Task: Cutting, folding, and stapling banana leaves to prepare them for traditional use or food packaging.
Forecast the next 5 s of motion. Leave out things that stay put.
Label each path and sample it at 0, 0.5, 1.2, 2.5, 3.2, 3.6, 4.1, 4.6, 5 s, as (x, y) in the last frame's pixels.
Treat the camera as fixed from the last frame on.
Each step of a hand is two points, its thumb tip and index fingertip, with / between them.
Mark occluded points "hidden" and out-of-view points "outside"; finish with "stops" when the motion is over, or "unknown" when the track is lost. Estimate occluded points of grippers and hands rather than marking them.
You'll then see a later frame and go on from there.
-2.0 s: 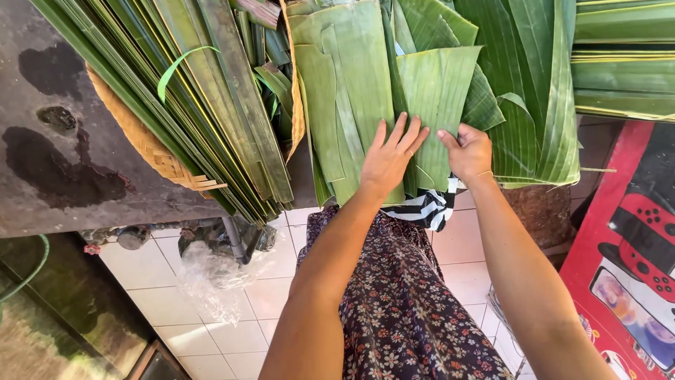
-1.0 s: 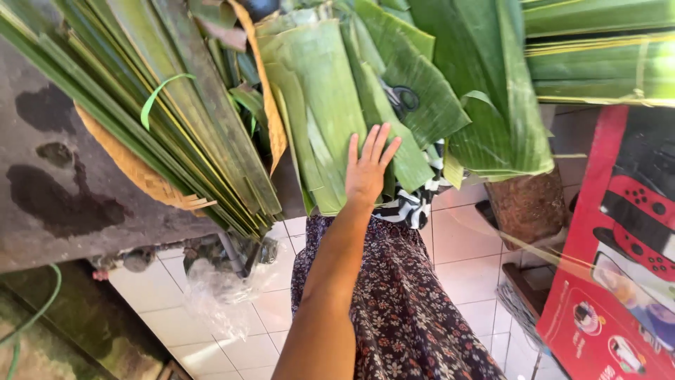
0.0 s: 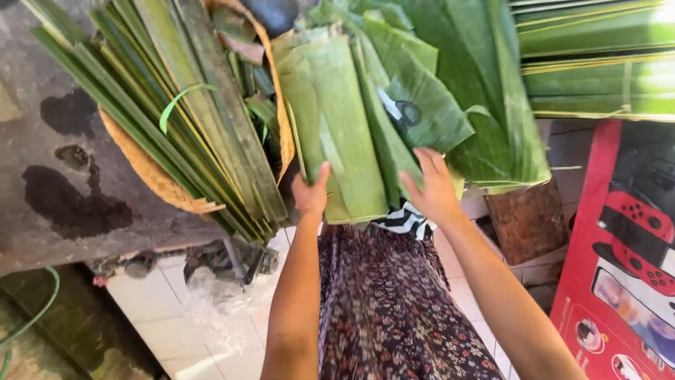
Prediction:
stack of light green cut banana leaves: (332, 127) (380, 116) (437, 114) (445, 119) (539, 133) (497, 115) (412, 120) (517, 112) (439, 131)
black and white striped plastic bag: (406, 222) (406, 222) (406, 222) (395, 213) (392, 203) (386, 221) (337, 224) (360, 212) (342, 252)
left hand: (328, 167)/(309, 169) (397, 175)/(379, 151) (328, 172)/(333, 166) (372, 197)/(353, 187) (447, 224)/(431, 203) (351, 242)/(348, 236) (326, 263)/(319, 223) (340, 226)/(324, 239) (375, 266)/(317, 185)
right hand: (404, 175)/(414, 151) (406, 174)/(412, 161) (425, 179)/(436, 145) (427, 155)/(444, 131) (564, 136)/(554, 104) (478, 145)/(523, 111) (411, 172)/(421, 150) (501, 158)/(528, 120) (398, 206)/(399, 181)

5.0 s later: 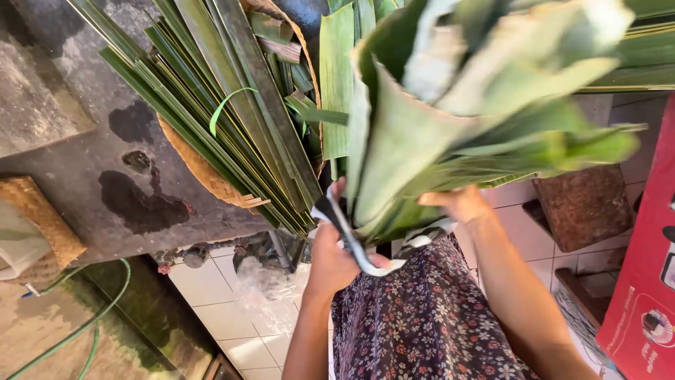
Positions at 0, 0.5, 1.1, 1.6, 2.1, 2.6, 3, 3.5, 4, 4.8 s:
stack of light green cut banana leaves: (464, 121) (425, 127) (385, 268) (382, 273) (383, 284) (386, 279) (390, 284) (397, 294) (390, 284) (370, 286)
bunch of banana leaf offcuts: (340, 74) (340, 74) (340, 74) (340, 74) (340, 74) (340, 74) (340, 74) (329, 50) (326, 56) (390, 61)
black and white striped plastic bag: (364, 248) (352, 255) (363, 201) (344, 219) (359, 214) (371, 202) (359, 208) (349, 226) (350, 224) (341, 212)
black-handled scissors: hidden hidden hidden hidden (404, 102) (554, 145) (509, 123) stops
left hand: (395, 262)/(338, 183) (375, 277)/(319, 185) (345, 287)/(354, 276) (348, 301)/(359, 300) (340, 307)/(351, 303) (347, 297)/(358, 298) (350, 304)/(363, 305) (356, 308)/(369, 308) (352, 304)/(365, 303) (344, 310)/(342, 291)
right hand: (421, 201)/(421, 175) (383, 210)/(386, 200) (430, 228)/(396, 190) (342, 82)/(347, 76) (434, 103)/(430, 108) (578, 153)/(566, 161) (392, 85)/(419, 68) (310, 83)/(388, 42) (325, 111)/(376, 42) (414, 93)/(424, 58)

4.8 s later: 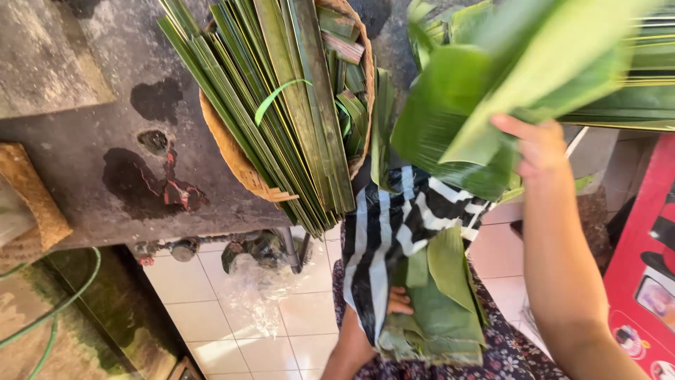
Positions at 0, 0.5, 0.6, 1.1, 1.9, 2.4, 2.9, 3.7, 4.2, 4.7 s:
stack of light green cut banana leaves: (438, 306) (439, 298) (445, 306) (448, 310) (454, 316) (468, 329) (456, 312) (428, 326) (410, 328) (395, 329)
bunch of banana leaf offcuts: (501, 90) (561, 248) (565, 263) (470, 332) (422, 268) (423, 291) (423, 262) (434, 288) (410, 287) (394, 287)
large folded dark green banana leaves: (443, 32) (443, 32) (443, 32) (443, 32) (443, 32) (443, 32) (443, 32) (443, 32) (443, 32) (510, 78)
black and white striped plastic bag: (395, 227) (375, 230) (380, 225) (390, 221) (402, 211) (399, 221) (404, 200) (417, 220) (391, 220) (374, 221)
long narrow banana leaf offcut: (382, 127) (382, 127) (382, 127) (382, 127) (382, 127) (384, 103) (570, 161) hidden hidden hidden
left hand: (410, 329)/(406, 309) (390, 332)/(388, 255) (385, 343)/(395, 272) (401, 347)/(402, 283) (384, 354)/(377, 285) (367, 315)/(378, 293) (368, 276)/(374, 239) (345, 310)/(353, 304) unknown
right hand: (496, 121)/(506, 89) (612, 253)/(567, 248) (622, 274)/(568, 283) (471, 323)/(464, 316) (469, 227)/(449, 218) (379, 143)/(405, 107) (486, 167)/(472, 145) (423, 296)/(389, 259) (518, 165)/(542, 166) (496, 157)/(506, 170)

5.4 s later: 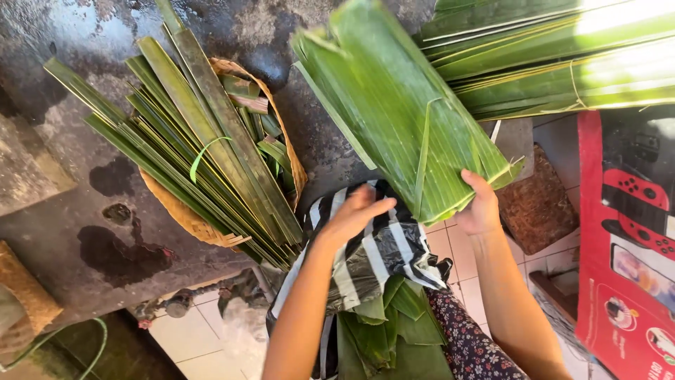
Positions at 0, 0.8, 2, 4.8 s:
large folded dark green banana leaves: (406, 116) (476, 222) (453, 297) (386, 340)
black and white striped plastic bag: (364, 253) (364, 253) (331, 225) (360, 259)
yellow-green leaf scrap: (386, 168) (386, 168) (386, 168) (524, 162)
thin pale green leaf strip: (335, 116) (335, 116) (335, 116) (543, 137)
small green leaf scrap: (500, 168) (500, 168) (500, 168) (479, 193)
left hand: (386, 202)/(375, 182) (394, 280)/(393, 205) (309, 260)/(320, 250) (289, 312)/(283, 316)
right hand: (465, 173)/(454, 158) (465, 245)/(448, 203) (442, 258)/(419, 242) (498, 168)/(504, 173)

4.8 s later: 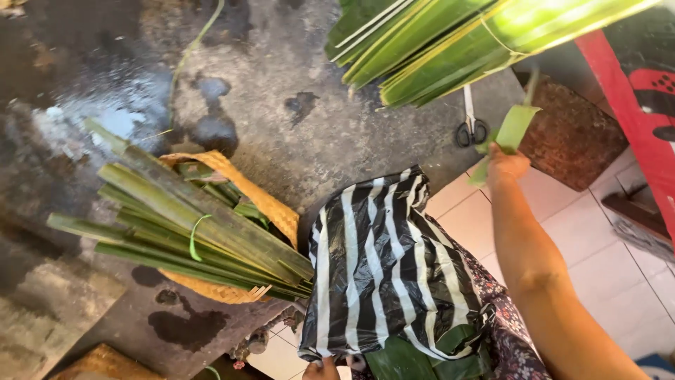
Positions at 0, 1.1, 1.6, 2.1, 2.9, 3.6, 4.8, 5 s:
large folded dark green banana leaves: (422, 359) (368, 355) (341, 347) (308, 337) hidden hidden outside outside
black and white striped plastic bag: (385, 269) (353, 233) (375, 215) (375, 215) hidden hidden (383, 293) (349, 333)
thin curved leaf fibre: (190, 53) (190, 53) (160, 41) hidden hidden hidden hidden hidden
left hand: (324, 350)/(320, 354) outside/(312, 356) unknown
right hand: (492, 139)/(501, 141) (363, 340)/(348, 300) (183, 98)/(158, 91) (226, 230)/(188, 230) unknown

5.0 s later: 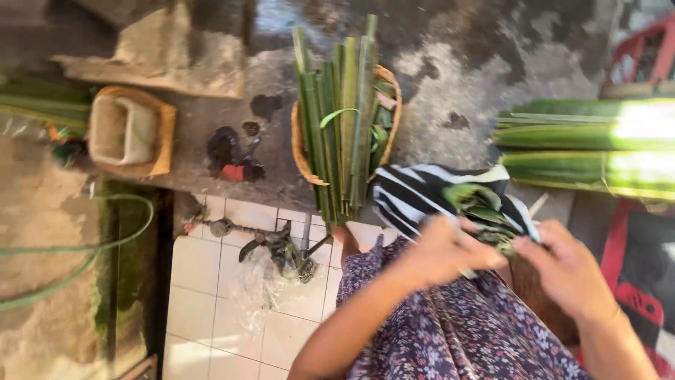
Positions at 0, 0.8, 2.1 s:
black and white striped plastic bag: (438, 206) (347, 229) (176, 125)
left hand: (490, 254)/(482, 237) (337, 267)/(340, 215) (249, 179)/(239, 179)
right hand: (527, 242)/(523, 242) (392, 225)/(353, 215) (164, 74)/(158, 65)

